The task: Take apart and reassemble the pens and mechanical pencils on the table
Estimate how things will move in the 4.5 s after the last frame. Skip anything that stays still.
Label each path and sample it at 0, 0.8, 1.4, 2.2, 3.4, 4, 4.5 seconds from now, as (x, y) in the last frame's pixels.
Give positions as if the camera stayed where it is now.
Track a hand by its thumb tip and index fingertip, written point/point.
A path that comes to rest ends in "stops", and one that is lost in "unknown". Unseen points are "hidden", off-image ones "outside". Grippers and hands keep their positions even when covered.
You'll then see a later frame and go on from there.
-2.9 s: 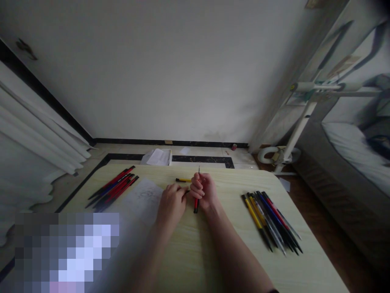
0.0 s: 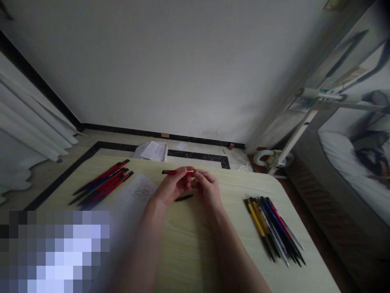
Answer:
red pen barrel with black clicker: (177, 172) (176, 173) (166, 169) (161, 169) stops
black pen grip tip: (184, 198) (184, 198) (184, 198) (172, 231) (191, 185) (192, 178) (194, 177)
thin ink refill: hidden hidden (184, 165) (180, 163) (178, 163) stops
left hand: (186, 170)/(193, 169) (187, 172)/(191, 175) (175, 165)/(178, 166) (169, 165)/(173, 165) (168, 163)/(172, 163) stops
right hand: (197, 174)/(195, 172) (193, 176)/(191, 170) (189, 179)/(188, 173) (189, 220)/(183, 218) (199, 188)/(196, 185) (200, 179)/(197, 177) (206, 174)/(200, 169)

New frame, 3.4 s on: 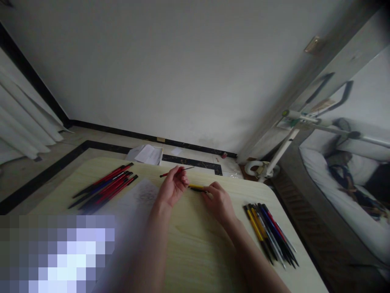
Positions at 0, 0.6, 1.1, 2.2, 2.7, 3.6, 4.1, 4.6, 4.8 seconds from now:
red pen barrel with black clicker: (172, 173) (173, 172) (171, 172) (173, 171) (172, 171) (171, 172) (177, 173) (181, 174) (183, 175)
thin ink refill: (188, 168) (188, 168) (186, 168) (189, 168) (188, 168) (190, 170) (197, 174) (202, 177) (203, 178)
left hand: (179, 168)/(182, 168) (179, 168)/(182, 168) (178, 167)/(180, 168) (180, 167)/(182, 169) (179, 167)/(182, 168) (182, 168)/(184, 170) (190, 172)/(192, 171) (196, 175)/(198, 174) (197, 177)/(199, 175)
right hand: (205, 194)/(202, 191) (206, 184)/(203, 183) (212, 180)/(206, 175) (202, 185)/(200, 182) (200, 188)/(201, 186) (206, 184)/(203, 184) (215, 178)/(211, 177) (209, 181)/(208, 178) (209, 181)/(208, 179)

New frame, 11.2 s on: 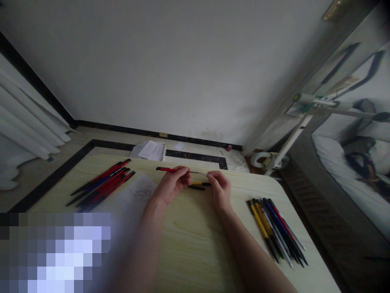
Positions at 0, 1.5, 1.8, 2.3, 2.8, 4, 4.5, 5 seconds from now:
red pen barrel with black clicker: (171, 170) (163, 169) (164, 169) (164, 169) (164, 169) (170, 168) (176, 171) (181, 174)
thin ink refill: (194, 173) (180, 166) (180, 166) (181, 166) (183, 166) (186, 174) (196, 179) (201, 186)
left hand: (187, 170)/(189, 170) (170, 162)/(175, 163) (170, 162)/(175, 163) (172, 163)/(177, 163) (173, 163)/(177, 164) (178, 165)/(181, 170) (190, 173)/(188, 177) (196, 179)/(194, 182)
right hand: (211, 176)/(209, 177) (208, 183)/(205, 182) (204, 185)/(202, 184) (203, 186)/(200, 185) (203, 187)/(200, 185) (207, 185)/(203, 183) (204, 188)/(208, 178) (202, 189)/(200, 185)

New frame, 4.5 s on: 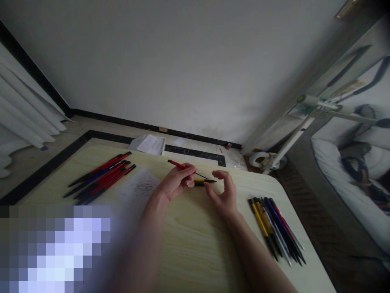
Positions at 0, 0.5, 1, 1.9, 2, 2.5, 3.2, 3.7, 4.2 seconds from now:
red pen barrel with black clicker: (180, 166) (186, 169) (184, 168) (181, 165) (181, 165) (179, 164) (173, 162) (169, 161) (165, 160)
thin ink refill: (201, 175) (205, 183) (207, 180) (207, 177) (207, 177) (206, 176) (209, 175) (206, 177) (204, 179)
left hand: (195, 169)/(193, 172) (201, 175)/(198, 178) (199, 170)/(200, 176) (192, 165)/(195, 169) (192, 164)/(195, 169) (190, 163)/(193, 168) (184, 160)/(187, 163) (178, 157)/(181, 160) (172, 155)/(175, 159)
right hand: (209, 184)/(213, 175) (206, 186)/(205, 181) (209, 184)/(206, 181) (211, 182)/(209, 179) (212, 182)/(209, 179) (213, 181)/(210, 179) (216, 179)/(213, 179) (213, 181)/(210, 180) (210, 182)/(207, 180)

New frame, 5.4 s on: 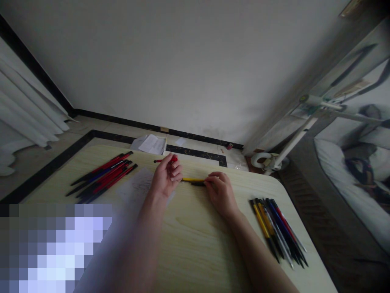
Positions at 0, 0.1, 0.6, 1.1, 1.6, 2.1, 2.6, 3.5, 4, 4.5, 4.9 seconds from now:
red pen barrel with black clicker: (166, 160) (166, 160) (166, 160) (167, 160) (167, 160) (175, 162) (190, 171) (196, 193) (205, 176) (200, 181) (191, 199)
left hand: (173, 156)/(177, 158) (173, 156)/(177, 158) (173, 155)/(176, 159) (173, 156)/(176, 159) (174, 157)/(177, 159) (184, 160)/(187, 163) (197, 173)/(196, 186) (205, 190)/(196, 202) (185, 164)/(181, 188) (167, 164)/(163, 187) (164, 169)/(157, 188)
right hand: (208, 183)/(205, 181) (208, 183)/(205, 181) (209, 183)/(207, 182) (209, 184)/(207, 182) (210, 183)/(207, 182) (212, 183)/(209, 180) (214, 182)/(211, 179) (207, 191)/(203, 183) (211, 184)/(208, 179) (208, 190)/(204, 184) (201, 202)/(195, 197)

